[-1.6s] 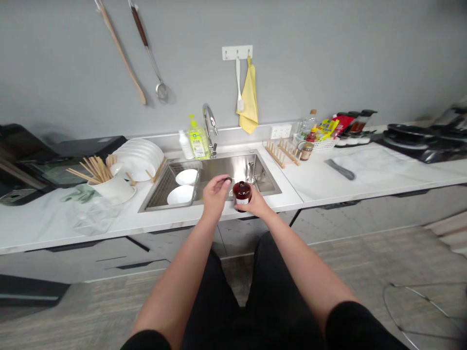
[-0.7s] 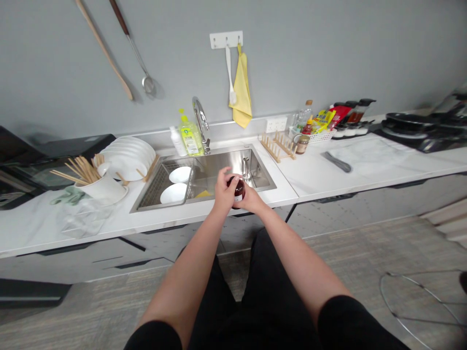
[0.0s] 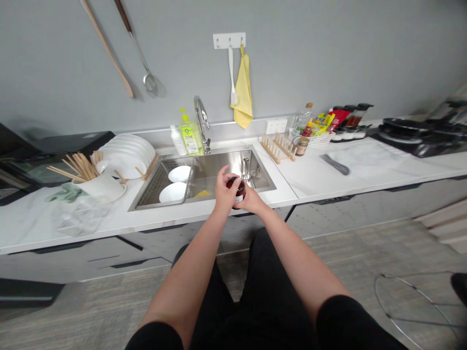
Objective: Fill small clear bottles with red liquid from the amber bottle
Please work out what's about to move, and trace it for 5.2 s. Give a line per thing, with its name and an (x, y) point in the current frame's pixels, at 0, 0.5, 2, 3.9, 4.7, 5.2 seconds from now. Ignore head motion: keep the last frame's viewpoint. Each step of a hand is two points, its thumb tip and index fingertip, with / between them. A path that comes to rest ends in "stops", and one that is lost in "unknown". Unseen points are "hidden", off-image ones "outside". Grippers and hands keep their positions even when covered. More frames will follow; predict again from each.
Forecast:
amber bottle with white label: (239, 191) (240, 191) (236, 191) (101, 206) stops
small black bottle cap: (233, 181) (235, 181) (236, 181) (84, 197) stops
left hand: (239, 178)/(229, 167) (242, 181)/(235, 177) (209, 191)/(209, 189) (115, 205)/(89, 206) (190, 193)/(187, 205) (165, 189)/(164, 190)
right hand: (231, 204)/(231, 182) (231, 204)/(231, 183) (229, 205)/(232, 187) (215, 198)/(218, 187) (247, 188)/(252, 193) (247, 188)/(252, 193)

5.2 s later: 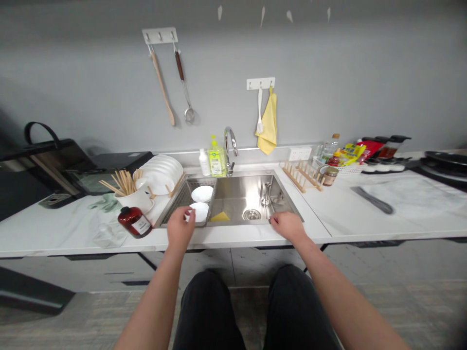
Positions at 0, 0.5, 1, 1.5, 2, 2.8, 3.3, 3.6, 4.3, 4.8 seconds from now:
amber bottle with white label: (136, 222) (148, 221) (160, 220) (248, 228) (253, 225) stops
small black bottle cap: (125, 210) (137, 209) (150, 207) (245, 214) (251, 211) (253, 211) (250, 209) stops
right hand: (271, 216)/(276, 223) (272, 217)/(276, 223) (272, 217)/(276, 223) (249, 241)/(247, 214) stops

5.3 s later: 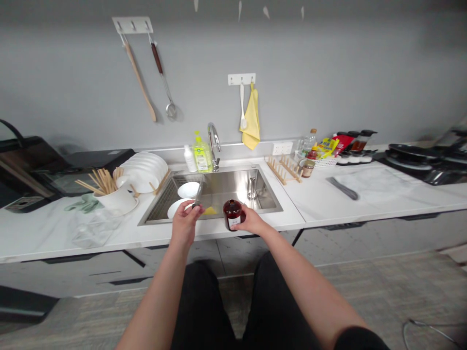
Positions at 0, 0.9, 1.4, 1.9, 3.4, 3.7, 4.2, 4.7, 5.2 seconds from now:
small black bottle cap: (195, 206) (126, 224) stops
small clear square bottle: (84, 236) (84, 236) (84, 236) (72, 245) (245, 314) (247, 343) outside (247, 349) outside
white pump dispenser top: hidden hidden hidden hidden (239, 279) (240, 303) (241, 308) (242, 305) (244, 306)
left hand: (199, 206)/(193, 205) (134, 220)/(122, 224) (97, 242)/(57, 253) (104, 241)/(73, 247) (239, 286)/(246, 273) (245, 317)/(242, 301) (244, 335)/(243, 305) (243, 334)/(235, 305) (246, 341)/(240, 302)
right hand: (230, 230)/(230, 208) (230, 230)/(230, 210) (230, 229)/(229, 209) (231, 229)/(229, 208) (234, 314)/(237, 265) (232, 345)/(238, 280) (233, 343)/(240, 287) (236, 341)/(243, 286) (236, 347)/(242, 287)

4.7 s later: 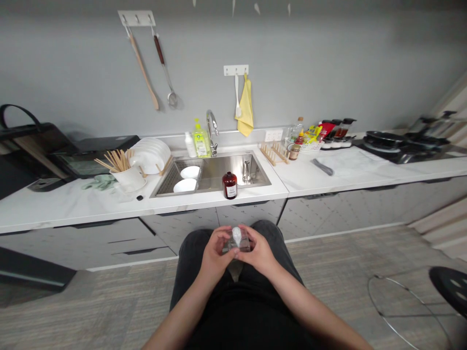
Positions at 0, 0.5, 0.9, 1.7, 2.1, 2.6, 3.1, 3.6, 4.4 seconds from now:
small clear square bottle: (239, 243) (239, 243) (239, 244) (240, 244) (238, 243) (238, 241) (238, 243) (237, 242) (229, 223)
white pump dispenser top: (236, 234) (238, 233) (238, 235) (235, 235) (228, 229) (227, 225) (225, 227) (219, 227) (145, 202)
left hand: (237, 248)/(231, 235) (239, 250)/(235, 233) (239, 251)/(237, 234) (237, 242)/(238, 236) (232, 236)/(230, 229) (229, 231)/(231, 224) (227, 232)/(228, 228) (223, 232)/(221, 230) (149, 201)/(142, 204)
right hand: (232, 255)/(237, 228) (232, 256)/(237, 227) (233, 256)/(237, 227) (231, 259)/(235, 228) (231, 257)/(236, 228) (231, 256)/(237, 228) (230, 258)/(235, 229) (230, 256)/(236, 229) (224, 232)/(227, 213)

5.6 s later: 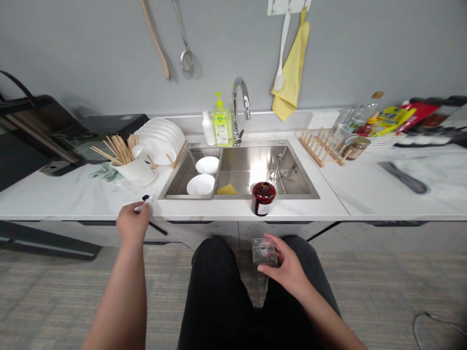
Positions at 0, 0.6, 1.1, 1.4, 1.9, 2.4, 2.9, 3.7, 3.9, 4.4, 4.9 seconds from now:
amber bottle with white label: (263, 198) (263, 198) (263, 198) (263, 198) (263, 198) (263, 198) (259, 190) (239, 151) (239, 153) (239, 156) (239, 157)
small clear square bottle: (265, 252) (266, 254) (257, 243) (251, 241) (265, 261) (312, 222) (298, 185) (258, 156) (257, 156) (258, 159) (258, 160)
left hand: (148, 204)/(144, 205) (143, 207)/(136, 205) (217, 231)/(215, 217) (249, 251)/(243, 223) (269, 286)/(258, 236) (265, 221)/(248, 193) (268, 198)/(257, 180) (244, 159)/(239, 145) (242, 161)/(238, 146) (241, 165)/(241, 148) (240, 164)/(242, 148)
right hand: (259, 265)/(264, 236) (261, 267)/(265, 238) (249, 259)/(256, 225) (241, 261)/(250, 221) (263, 289)/(265, 241) (306, 235)/(315, 212) (292, 196)/(300, 178) (256, 163)/(259, 153) (256, 163)/(257, 153) (255, 167)/(256, 156) (255, 167)/(255, 156)

